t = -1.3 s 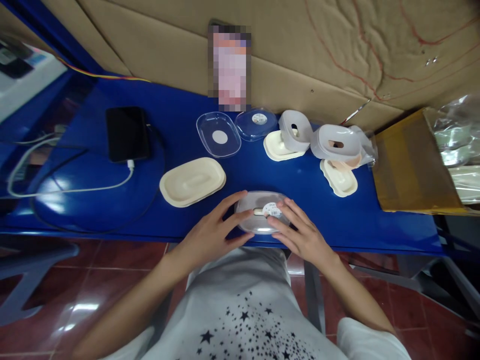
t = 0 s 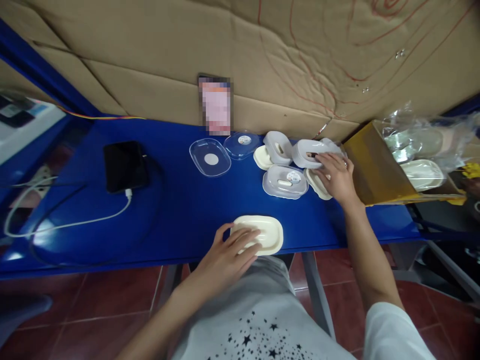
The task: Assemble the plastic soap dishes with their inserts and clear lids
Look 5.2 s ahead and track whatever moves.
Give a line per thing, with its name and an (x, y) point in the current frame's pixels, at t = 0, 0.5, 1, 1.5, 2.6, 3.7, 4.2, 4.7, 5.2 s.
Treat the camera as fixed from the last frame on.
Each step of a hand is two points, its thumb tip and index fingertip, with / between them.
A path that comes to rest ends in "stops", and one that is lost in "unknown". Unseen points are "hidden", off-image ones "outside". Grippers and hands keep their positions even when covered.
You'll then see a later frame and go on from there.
cream soap dish base: (257, 235) (245, 235) (257, 226) (258, 228) (252, 214) (235, 224) (235, 222) hidden hidden
gray slotted soap dish insert: (312, 154) (272, 220) (258, 223) (258, 227) (252, 213) (235, 223) (235, 222) (235, 224) (238, 226)
clear plastic lid: (241, 145) (241, 145) (241, 145) (241, 145) (241, 145) (249, 156) (249, 154) (238, 224) (238, 225)
cream soap dish base: (319, 185) (319, 185) (319, 185) (318, 185) (315, 201) stops
left hand: (254, 252)/(260, 250) (247, 250)/(250, 228) (243, 245)/(248, 229) (243, 246)/(247, 234) (242, 232)/(244, 223) (233, 240)/(225, 233) (232, 241)/(227, 229) (226, 243)/(204, 203) (223, 240)/(217, 205)
right hand: (317, 168)/(317, 157) (285, 240)/(281, 226) (267, 245)/(253, 235) (314, 205)/(314, 188) (288, 163)/(280, 160) (236, 164)/(249, 148) (240, 169)/(250, 150) (253, 248)/(233, 225) (244, 251)/(231, 227)

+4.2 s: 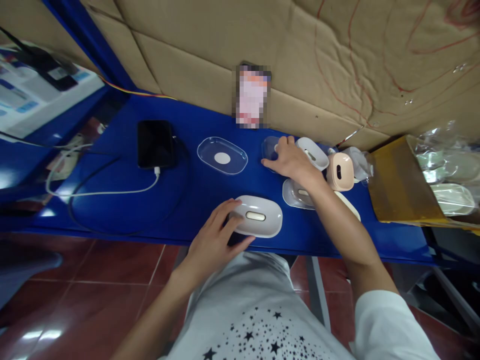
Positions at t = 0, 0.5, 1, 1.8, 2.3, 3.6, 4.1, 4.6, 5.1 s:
gray slotted soap dish insert: (255, 216) (256, 218) (258, 221) (272, 154) stops
clear plastic lid: (273, 150) (259, 218) (258, 219) (273, 151) stops
cream soap dish base: (301, 161) (301, 161) (301, 161) (301, 161) (303, 170) (269, 241) (269, 226) (273, 224) (269, 218)
gray slotted soap dish insert: (313, 153) (313, 153) (313, 153) (312, 151) (307, 157) (286, 228) (290, 220) (275, 223) (269, 218)
clear plastic lid: (222, 156) (222, 156) (222, 156) (235, 186) (241, 197) (241, 197) (241, 197) (241, 197) (248, 191)
left hand: (249, 234)/(246, 221) (243, 234)/(230, 192) (242, 231)/(242, 197) (219, 203)/(218, 198) (222, 223)/(218, 224) (278, 262)/(266, 209) (266, 244)/(268, 204) (260, 244)/(266, 210) (247, 213)/(243, 179)
right hand: (262, 164)/(275, 147) (269, 244)/(255, 218) (259, 245)/(250, 220) (303, 163)/(301, 152) (317, 166)/(307, 162) (292, 255)/(288, 229) (290, 241)/(293, 221) (274, 245)/(263, 228) (284, 235)/(300, 208)

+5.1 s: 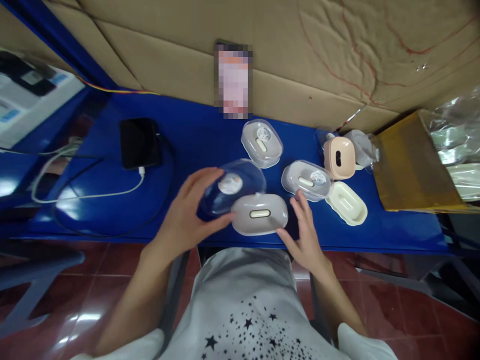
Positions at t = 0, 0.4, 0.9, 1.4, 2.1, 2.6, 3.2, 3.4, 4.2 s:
gray slotted soap dish insert: (259, 214) (259, 215) (255, 217) (277, 197) (288, 178) stops
clear plastic lid: (233, 186) (260, 212) (256, 215) (280, 196) (290, 176) stops
cream soap dish base: (347, 203) (347, 203) (347, 203) (353, 203) (288, 232) (277, 232) (272, 229) (276, 229) (276, 214)
peach slotted soap dish insert: (340, 158) (340, 158) (340, 158) (340, 158) (350, 158) (291, 219) (268, 225) (269, 224) (274, 216)
clear plastic lid: (325, 139) (325, 139) (325, 139) (325, 139) (325, 139) (325, 139) (325, 139) (325, 139) (309, 218)
left hand: (235, 210)/(227, 174) (256, 235)/(264, 202) (249, 238)/(251, 203) (270, 210)/(272, 185) (258, 243)/(267, 235) (265, 241)/(267, 208) (255, 239)/(264, 217) (254, 238)/(263, 216) (261, 232)/(261, 200)
right hand: (277, 230)/(290, 201) (278, 234)/(277, 211) (274, 235)/(263, 219) (342, 227)/(343, 214) (346, 182)/(350, 167) (305, 247)/(304, 235) (328, 222)/(321, 206) (353, 160)/(344, 153) (298, 238)/(309, 200)

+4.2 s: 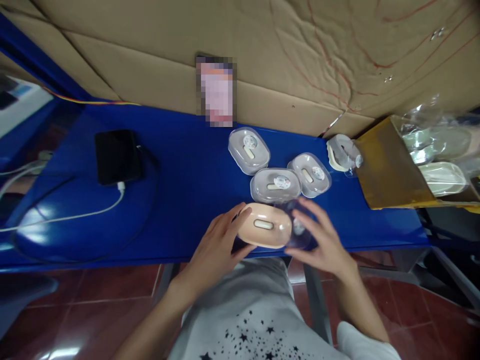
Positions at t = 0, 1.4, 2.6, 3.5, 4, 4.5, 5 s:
peach slotted soap dish insert: (264, 225) (272, 213) (284, 193) (278, 171) (273, 174) stops
clear plastic lid: (299, 225) (271, 210) (285, 190) (280, 168) (274, 171) stops
gray slotted soap dish insert: (344, 151) (344, 151) (344, 151) (342, 148) (347, 185) (346, 180) (341, 183)
cream soap dish base: (335, 161) (335, 161) (335, 161) (330, 155) (332, 195) (333, 205) (273, 228)
left hand: (253, 242)/(250, 209) (257, 227)/(257, 200) (271, 203)/(281, 183) (284, 203)/(291, 197) (295, 224)/(301, 219) (334, 230)/(340, 222) (263, 248)/(278, 242)
right hand: (289, 244)/(297, 207) (282, 233)/(286, 210) (310, 210)/(316, 186) (331, 162)/(340, 144) (351, 201)/(351, 196) (356, 193)/(357, 187) (340, 191)/(340, 186)

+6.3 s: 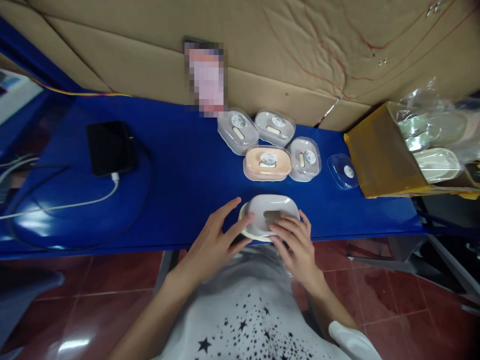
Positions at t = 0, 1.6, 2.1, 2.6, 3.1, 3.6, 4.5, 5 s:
clear plastic lid: (305, 158) (305, 158) (305, 158) (305, 158) (321, 147) (319, 139) hidden hidden
gray slotted soap dish insert: (303, 160) (303, 160) (303, 160) (303, 160) (303, 160) (304, 163) (323, 147) (320, 133)
cream soap dish base: hidden hidden hidden hidden hidden (270, 197) (266, 193) (261, 183)
peach slotted soap dish insert: (267, 164) (267, 164) (267, 164) (267, 164) (267, 164) (269, 179) (287, 175) (286, 164)
gray slotted soap dish insert: (272, 214) (272, 216) (269, 217) (347, 169) (350, 158) stops
cream soap dish base: (255, 228) (270, 220) (267, 219) hidden hidden hidden hidden hidden
clear plastic lid: (343, 171) (287, 217) (271, 215) (348, 167) (351, 157) stops
left hand: (248, 234)/(254, 215) (253, 239)/(256, 212) (253, 240)/(259, 218) (256, 187)/(266, 169) (253, 174)/(256, 171) (265, 194)/(266, 191) (266, 210)/(275, 188) (248, 167)/(254, 152)
right hand: (275, 238)/(270, 227) (299, 242)/(301, 223) (284, 241)/(279, 231) (321, 186)/(337, 164) (325, 162)/(325, 152) (301, 179)/(299, 170) (325, 169)/(325, 156) (272, 199)/(267, 179)

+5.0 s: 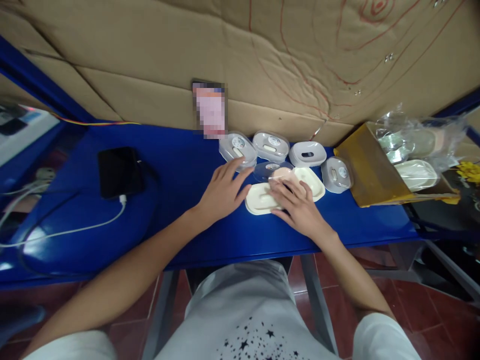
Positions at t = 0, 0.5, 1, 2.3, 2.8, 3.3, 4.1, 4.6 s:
cream soap dish base: hidden hidden hidden (249, 194) (250, 194) (250, 195) (251, 196) (247, 206)
gray slotted soap dish insert: (238, 151) (239, 179) (244, 197) (293, 167) (293, 167) (293, 167) (293, 167) hidden
clear plastic lid: (238, 148) (239, 176) (244, 182) (254, 168) stops
gray slotted soap dish insert: (271, 148) (271, 148) (271, 148) (271, 148) (271, 148) (268, 149) (299, 149) (275, 151)
cream soap dish base: (262, 199) (266, 195) (278, 189) stops
peach slotted soap dish insert: (283, 181) (306, 195) (296, 195) stops
left hand: (249, 185)/(254, 170) (241, 190)/(248, 180) (244, 205)/(244, 168) (242, 207)/(251, 201) (241, 206)/(249, 201) (241, 208)/(247, 202) (241, 209)/(247, 203) (240, 224)/(246, 204)
right hand: (273, 213)/(267, 195) (261, 207)/(256, 191) (253, 195)/(247, 177) (287, 153)/(285, 139) (280, 148)/(278, 135) (276, 154)/(267, 152) (304, 145)/(300, 150) (276, 164)/(269, 149)

